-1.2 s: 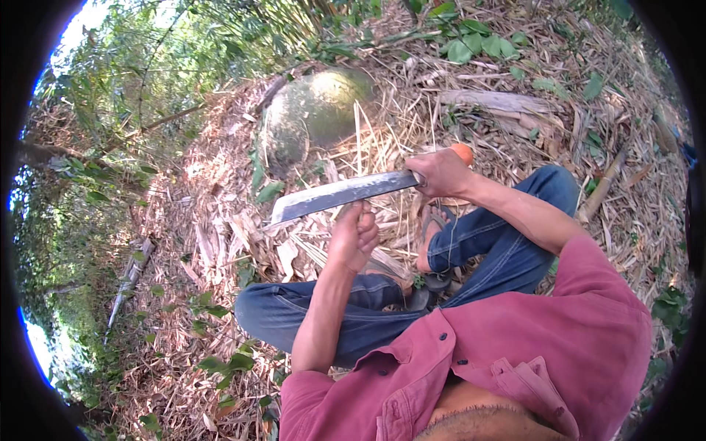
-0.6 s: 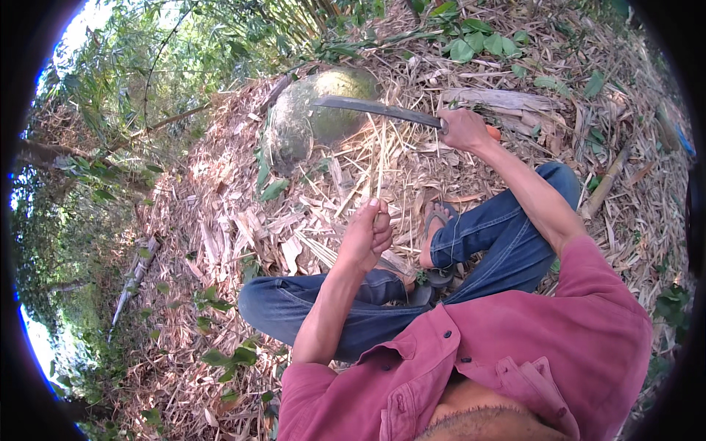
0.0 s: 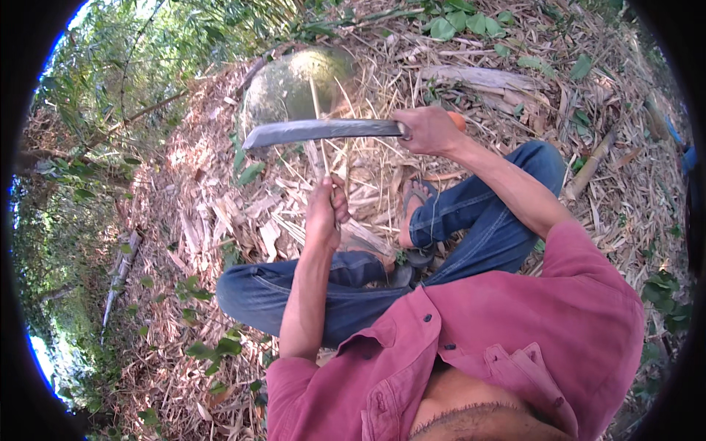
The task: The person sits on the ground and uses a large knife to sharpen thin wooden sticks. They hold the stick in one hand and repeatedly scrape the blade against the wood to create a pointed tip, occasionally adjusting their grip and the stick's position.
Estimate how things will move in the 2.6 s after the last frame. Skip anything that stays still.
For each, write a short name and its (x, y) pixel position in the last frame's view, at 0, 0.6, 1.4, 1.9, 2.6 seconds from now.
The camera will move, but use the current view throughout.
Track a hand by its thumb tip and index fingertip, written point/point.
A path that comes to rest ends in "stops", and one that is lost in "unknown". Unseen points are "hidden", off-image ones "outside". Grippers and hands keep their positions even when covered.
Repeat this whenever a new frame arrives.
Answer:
large knife with orange handle: (351, 129) (349, 167) (346, 149) (384, 71) (348, 146)
thin bamboo stick: (322, 141) (329, 142) (341, 142) (348, 142) (340, 144)
right hand: (404, 137)/(402, 123) (392, 162)/(390, 151) (391, 143)/(391, 138) (416, 106)/(420, 103) (392, 149)/(392, 141)

